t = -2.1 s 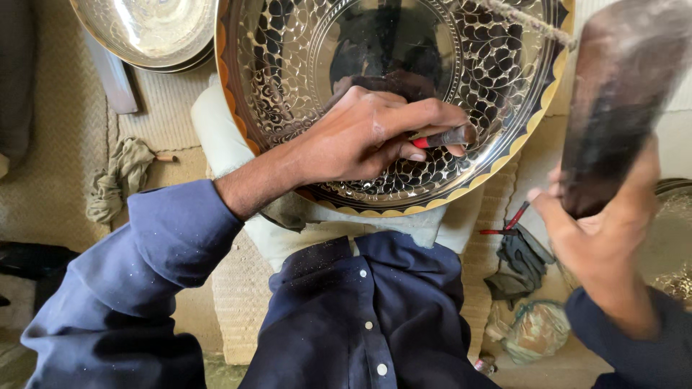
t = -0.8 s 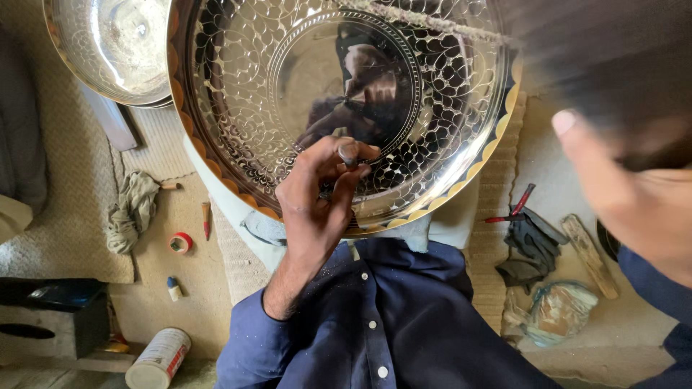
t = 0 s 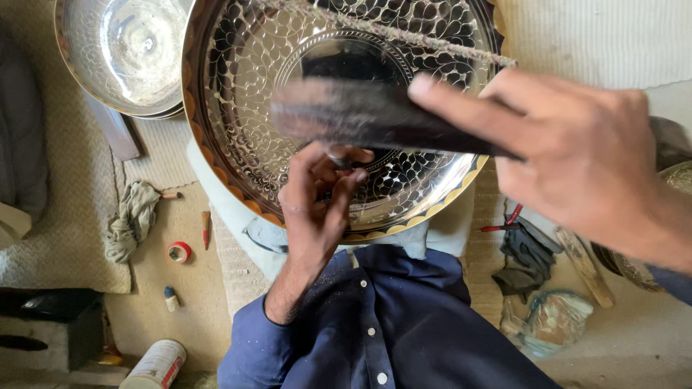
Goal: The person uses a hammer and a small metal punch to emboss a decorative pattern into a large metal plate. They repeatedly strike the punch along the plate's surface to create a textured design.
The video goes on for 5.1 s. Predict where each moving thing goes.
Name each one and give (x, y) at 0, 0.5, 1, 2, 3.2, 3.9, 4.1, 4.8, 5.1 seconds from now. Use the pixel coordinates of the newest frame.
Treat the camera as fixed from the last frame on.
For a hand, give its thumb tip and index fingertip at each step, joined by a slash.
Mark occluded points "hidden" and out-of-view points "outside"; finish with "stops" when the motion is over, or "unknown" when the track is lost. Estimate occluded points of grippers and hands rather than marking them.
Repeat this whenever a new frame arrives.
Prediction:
dark wooden mallet stick: (416, 119) (393, 90) (432, 128) (449, 81) (458, 92) (427, 127) (427, 126) (457, 111) (593, 206)
metal punch with red tape: (342, 161) (342, 156) (337, 153) (325, 147) (341, 148) hidden hidden (331, 156) (365, 164)
left hand: (357, 172)/(337, 148) (354, 173)/(338, 145) (356, 165)/(336, 151) (347, 156)/(320, 136) (354, 161)/(334, 137) (355, 162)/(337, 134) (352, 162)/(335, 132) (348, 164)/(337, 148) (368, 183)/(374, 146)
right hand: (520, 140)/(445, 97) (515, 125)/(430, 83) (514, 137)/(445, 80) (480, 136)/(474, 55) (512, 131)/(457, 81) (521, 138)/(461, 76) (523, 137)/(456, 79) (527, 149)/(519, 87) (491, 201)/(597, 173)

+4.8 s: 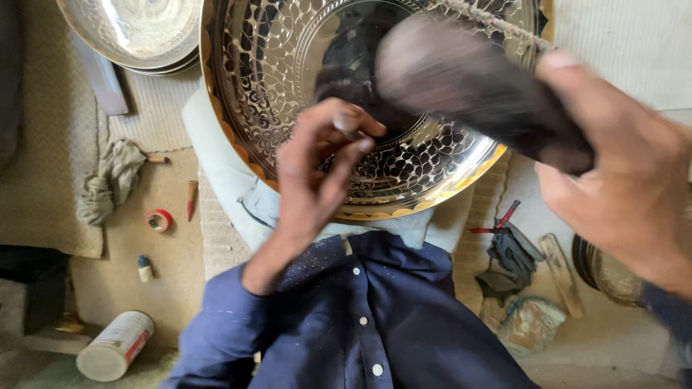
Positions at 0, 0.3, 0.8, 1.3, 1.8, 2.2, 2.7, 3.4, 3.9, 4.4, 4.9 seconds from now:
dark wooden mallet stick: (487, 95) (596, 210) (597, 203) (619, 258) (583, 177) (559, 175) (560, 179) (504, 191) (550, 192) (564, 198) (615, 231)
metal punch with red tape: (349, 126) (385, 139) (425, 183) (427, 187) (430, 187) (428, 191) (430, 194) (427, 195) (430, 180) (417, 165) (423, 178)
left hand: (365, 138)/(359, 116) (383, 161)/(398, 120) (398, 199)/(449, 167) (390, 198)/(454, 172) (381, 194)/(454, 171) (376, 193)/(454, 176) (379, 196)/(457, 183) (374, 192)/(453, 175) (386, 187)/(449, 165) (407, 190)/(431, 142) (405, 193)/(445, 158)
right hand: (549, 143)/(564, 73) (495, 197)/(601, 179) (491, 241)/(552, 210) (542, 243)/(676, 230) (500, 221)/(576, 170) (498, 223)/(539, 180) (511, 217)/(542, 188) (537, 218)/(541, 180) (531, 210)/(545, 178) (464, 211)/(530, 182) (531, 223)/(685, 202)

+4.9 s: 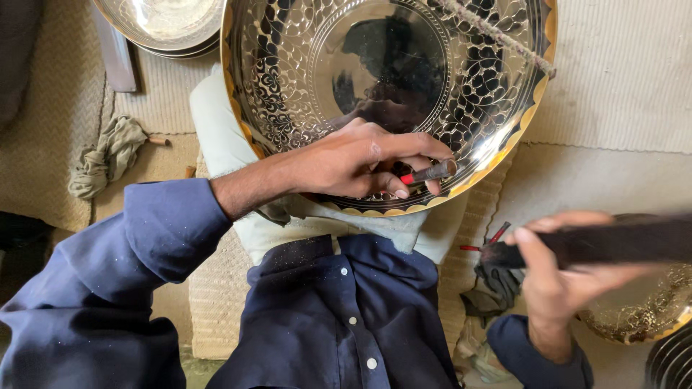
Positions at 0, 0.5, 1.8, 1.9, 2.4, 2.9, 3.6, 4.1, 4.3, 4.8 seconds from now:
dark wooden mallet stick: (605, 243) (545, 171) (497, 178) (563, 163) (504, 160) (500, 155) (508, 146) (593, 118) (582, 123) (500, 160)
metal punch with red tape: (428, 173) (429, 171) (421, 174) (430, 171) (425, 152) (428, 160) (428, 162) (427, 161) (429, 161) (421, 163)
left hand: (408, 187)/(452, 155) (407, 186)/(454, 154) (402, 182)/(451, 149) (409, 186)/(452, 152) (419, 166)/(457, 130) (407, 178)/(445, 135) (413, 181)/(451, 138) (405, 176)/(449, 143) (410, 177)/(452, 138) (403, 173)/(453, 140)
right hand: (525, 231)/(674, 219) (504, 220)/(534, 176) (527, 212)/(562, 160) (526, 215)/(586, 153) (515, 215)/(550, 163) (527, 196)/(562, 163) (517, 201)/(553, 136) (524, 191)/(558, 157) (531, 193)/(574, 143) (545, 192)/(569, 151)

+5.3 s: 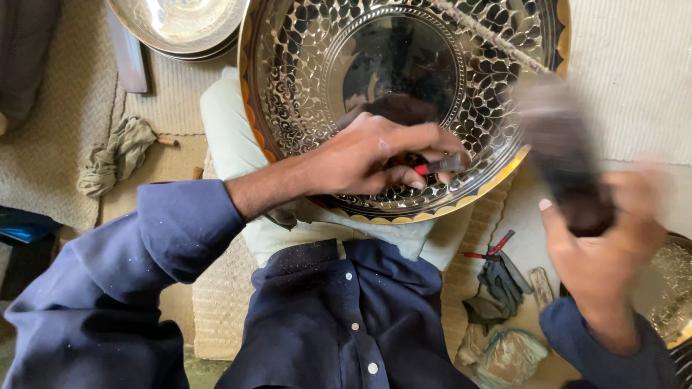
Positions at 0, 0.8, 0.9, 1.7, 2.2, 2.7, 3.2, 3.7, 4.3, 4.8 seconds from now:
dark wooden mallet stick: (564, 157) (590, 143) (494, 165) (518, 170) (561, 170) (591, 170) (522, 163) (613, 140) (574, 167) (638, 198)
left hand: (416, 177)/(463, 145) (422, 186)/(465, 153) (420, 186)/(461, 155) (420, 186)/(464, 151) (427, 180)/(465, 143) (417, 174)/(469, 151) (420, 177)/(473, 149) (424, 182)/(469, 149) (425, 183)/(470, 148) (431, 177)/(470, 143)
right hand: (542, 204)/(619, 162) (529, 202)/(566, 174) (539, 203)/(566, 165) (547, 213)/(569, 158) (546, 208)/(579, 178) (569, 203)/(649, 181) (530, 209)/(581, 161) (534, 205)/(581, 174) (541, 214)/(614, 152) (548, 215)/(596, 177)

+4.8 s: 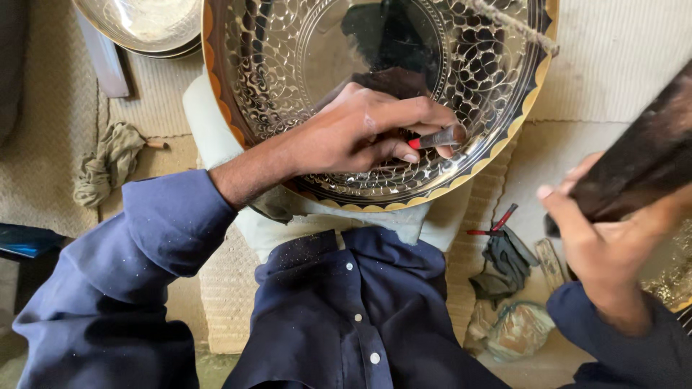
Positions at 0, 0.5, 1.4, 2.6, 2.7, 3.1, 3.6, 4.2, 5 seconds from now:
dark wooden mallet stick: (638, 157) (622, 205) (617, 130) (616, 174) (522, 139) (553, 225) (558, 261) (537, 244) (531, 240)
metal punch with red tape: (436, 138) (440, 150) (438, 152) (442, 144) (436, 133) (471, 130) (476, 195) (473, 199) (470, 202)
left hand: (419, 158)/(454, 118) (412, 157)/(461, 132) (418, 163)/(463, 133) (420, 160)/(459, 124) (431, 148)/(461, 120) (455, 151)/(500, 107) (448, 195)/(508, 197) (438, 198)/(497, 199) (437, 189)/(500, 203)
right hand: (546, 185)/(591, 140) (549, 204)/(645, 174) (536, 195)/(590, 148) (558, 189)/(575, 160) (537, 189)/(580, 155) (465, 219)/(544, 205) (486, 260)/(555, 254) (518, 263)/(581, 267) (534, 254)/(581, 256)

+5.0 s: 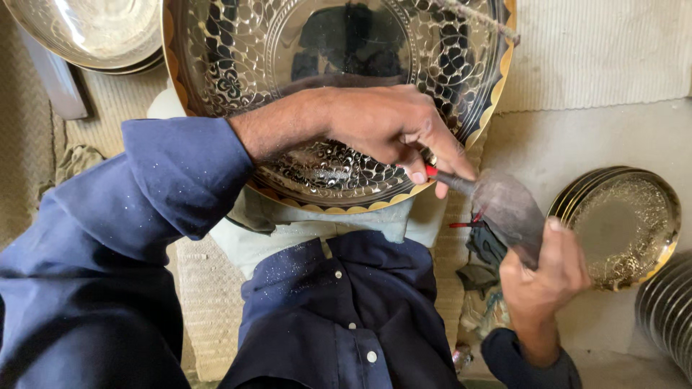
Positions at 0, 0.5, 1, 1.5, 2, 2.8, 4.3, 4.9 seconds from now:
dark wooden mallet stick: (512, 218) (535, 215) (588, 242) (552, 205) (552, 201) (522, 179) (513, 182) (559, 226)
metal punch with red tape: (451, 179) (455, 182) (457, 180) (461, 144) (448, 157) (446, 158) (442, 159) (432, 145)
left hand: (418, 172)/(479, 177) (422, 180)/(478, 175) (425, 182)/(481, 177) (421, 148)/(489, 138) (409, 154)/(475, 138) (387, 147)/(472, 138) (408, 154)/(473, 144) (410, 172)/(455, 127)
right hand: (517, 232)/(560, 226) (524, 237)/(572, 223) (539, 233)/(597, 238) (498, 225)/(571, 204) (473, 219)/(538, 207) (516, 213)/(552, 187) (545, 204)/(560, 176) (469, 209)/(551, 197)

